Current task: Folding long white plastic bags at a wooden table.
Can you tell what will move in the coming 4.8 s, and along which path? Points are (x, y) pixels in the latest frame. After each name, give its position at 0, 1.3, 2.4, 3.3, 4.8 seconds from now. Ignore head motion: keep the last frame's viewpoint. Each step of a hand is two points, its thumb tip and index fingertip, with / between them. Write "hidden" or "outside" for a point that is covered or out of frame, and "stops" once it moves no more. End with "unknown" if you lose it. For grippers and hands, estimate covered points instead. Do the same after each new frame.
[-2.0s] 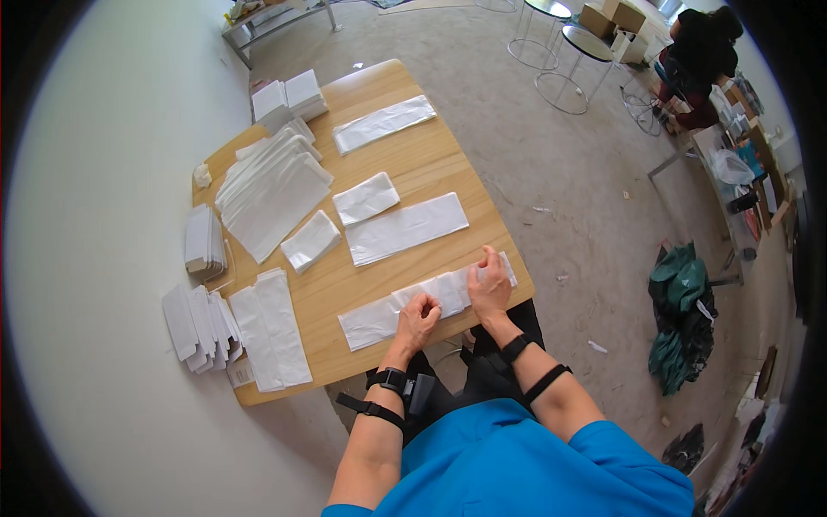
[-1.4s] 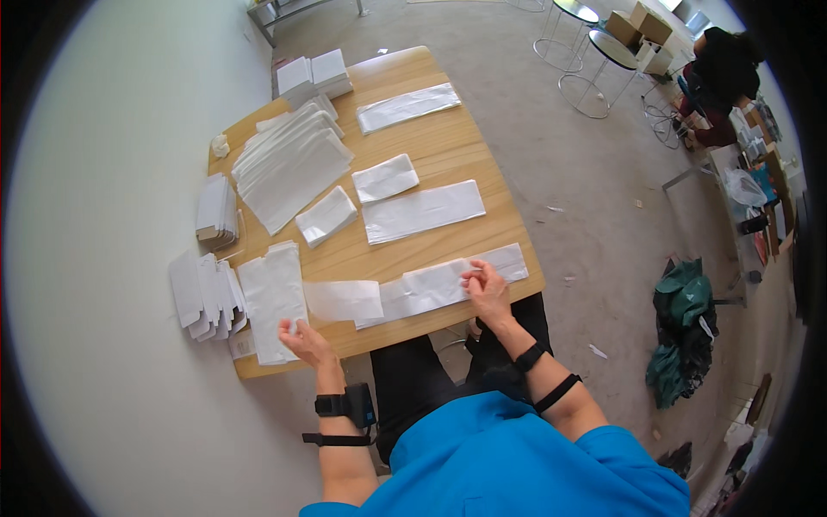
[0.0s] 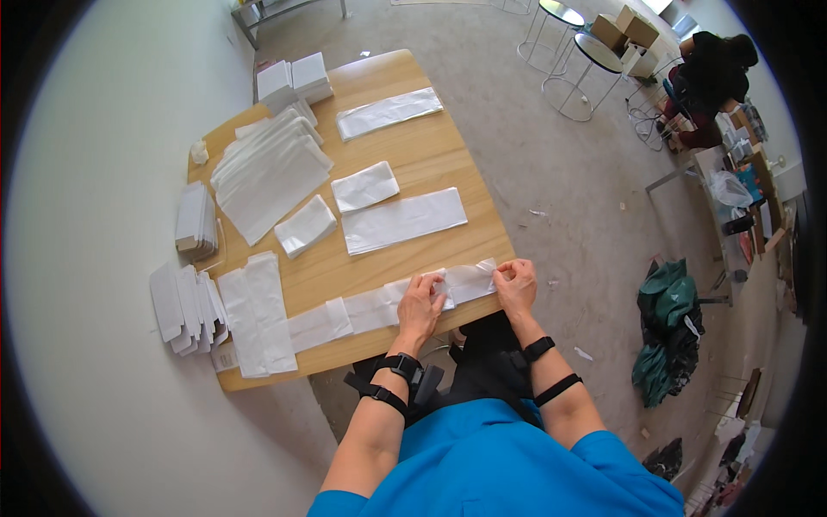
long white plastic bag: (351, 314) (324, 324) (320, 325) (344, 319) (446, 285)
long white plastic bag: (457, 284) (421, 295) (422, 295) (413, 300) hidden
left hand: (443, 296)/(440, 280) (394, 294)/(372, 278) (382, 296)/(389, 291) (326, 325)/(323, 328) (403, 338)/(388, 305)
right hand: (499, 270)/(506, 268) (451, 279)/(457, 282) (447, 275)/(449, 274) (411, 327)/(412, 318) (502, 267)/(504, 268)

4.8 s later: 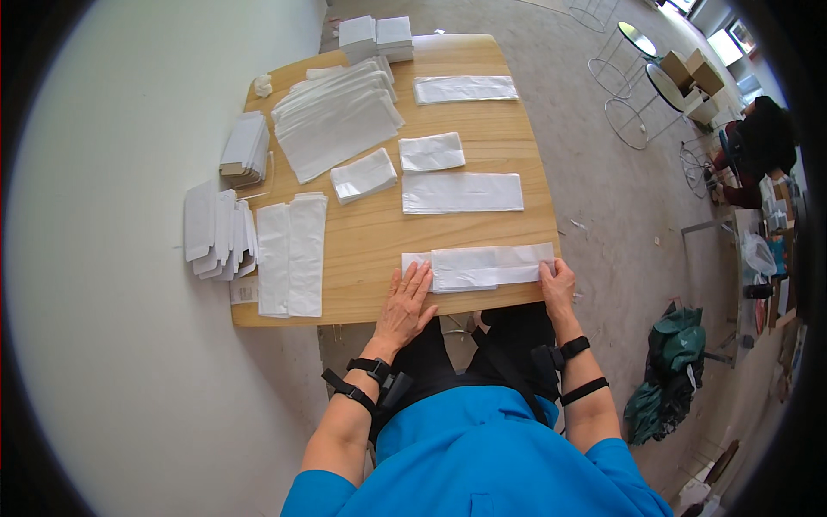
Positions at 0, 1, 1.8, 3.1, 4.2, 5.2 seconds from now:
long white plastic bag: (488, 266) (484, 266) (491, 262) (491, 265) (523, 263) (523, 263)
long white plastic bag: (463, 193) (463, 193) (463, 193) (463, 193) (461, 194) (430, 314)
left hand: (435, 308)/(429, 272) (425, 292)/(420, 285) (463, 288)/(461, 281) (440, 282)/(440, 267) (413, 193)/(402, 198) (364, 310)/(366, 310)
right hand: (543, 263)/(544, 265) (451, 270)/(449, 262) (470, 262)/(475, 275) (521, 261)/(529, 255) (445, 195)/(450, 195) (490, 304)/(486, 301)

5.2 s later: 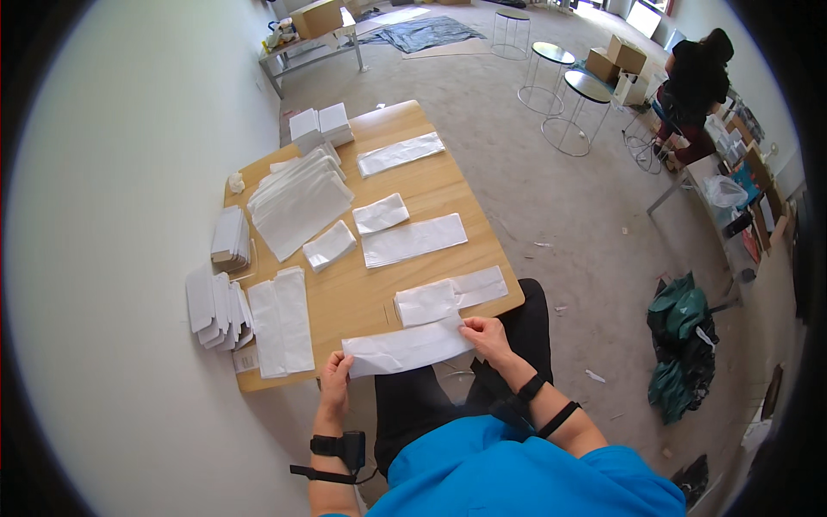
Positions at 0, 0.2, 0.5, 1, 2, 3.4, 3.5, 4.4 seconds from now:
long white plastic bag: (406, 348) (404, 329) (401, 307) stops
left hand: (350, 356)/(352, 357) (350, 337)/(352, 340) (347, 317)/(348, 320) (348, 319)/(349, 324) (449, 315)/(446, 308) (437, 308)/(432, 308) (437, 306)/(433, 307) (449, 314)/(445, 310)
right hand: (460, 329)/(457, 328) (457, 305)/(459, 302) (452, 289)/(457, 285) (448, 295)/(455, 291) (460, 315)/(462, 311) (457, 304)/(460, 301) (456, 309)/(459, 306) (455, 314)/(456, 314)

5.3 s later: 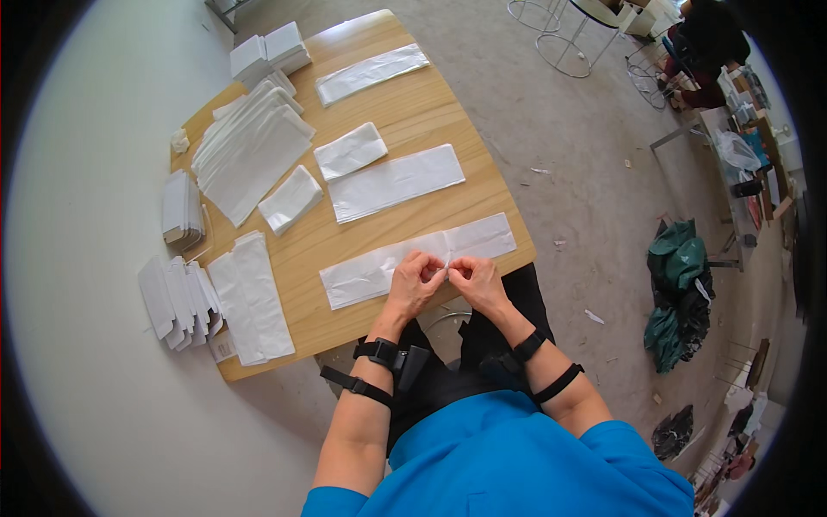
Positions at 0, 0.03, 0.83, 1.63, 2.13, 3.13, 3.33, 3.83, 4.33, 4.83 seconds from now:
long white plastic bag: (382, 269) (382, 269) (380, 271) (376, 272) (375, 271) (352, 281) (352, 282) (363, 279) stops
left hand: (444, 270)/(440, 267) (444, 270)/(441, 267) (433, 263)/(428, 266) (426, 264)/(425, 269) (422, 263)/(422, 268) (407, 298)/(391, 234) (407, 294)/(391, 236) (449, 281)/(433, 234) (451, 278)/(437, 234) (449, 262)/(445, 235)
right hand: (450, 270)/(450, 269) (450, 271)/(450, 269) (458, 267)/(461, 262) (445, 255)/(444, 249) (451, 249)/(448, 230) (449, 278)/(422, 228) (449, 272)/(434, 223) (503, 233)/(516, 226) stops

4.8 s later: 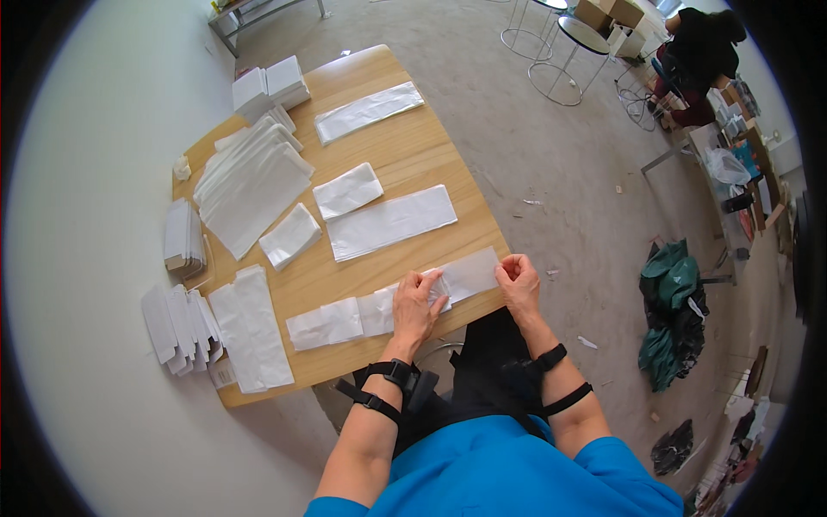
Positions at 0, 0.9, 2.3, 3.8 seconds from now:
long white plastic bag: (468, 274) (417, 299) (411, 299) hidden
long white plastic bag: (359, 317) (334, 322) (351, 318) (429, 291)
left hand: (443, 298)/(438, 272) (382, 294)/(359, 279) (334, 316)/(327, 311) (397, 337)/(373, 302)
right hand: (497, 268)/(504, 263) (450, 276)/(455, 278) (433, 272)/(433, 276) (477, 261)/(474, 256)

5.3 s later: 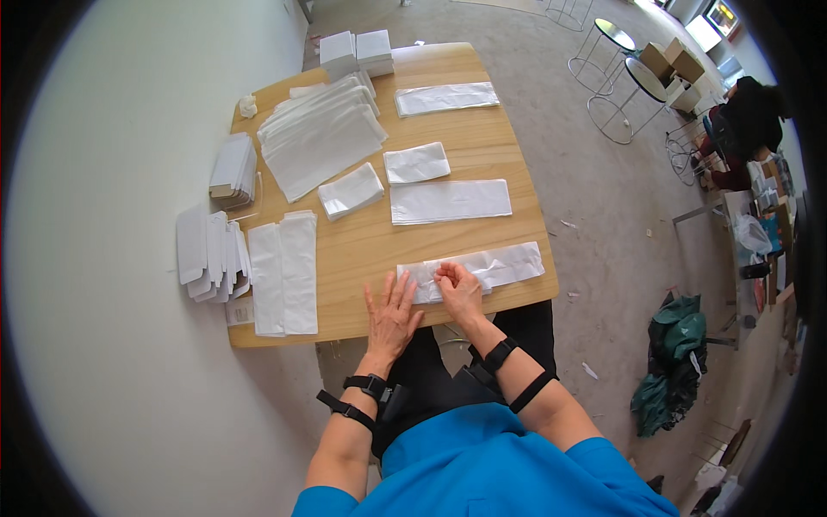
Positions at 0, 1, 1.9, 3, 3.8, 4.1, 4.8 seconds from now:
long white plastic bag: (451, 200) (451, 200) (451, 200) (451, 208) (426, 209) (400, 253) (421, 280)
left hand: (420, 313)/(415, 285) (432, 290)/(428, 285) (437, 291)/(435, 279) (386, 226)/(386, 222) (397, 215)/(404, 207) (335, 266)/(345, 254) (358, 288)/(357, 289)
right hand: (444, 275)/(442, 266) (450, 264)/(449, 269) (477, 268)/(484, 267) (428, 210)/(434, 204) (462, 204)/(441, 217) (477, 244)/(472, 241) (484, 273)/(485, 276)

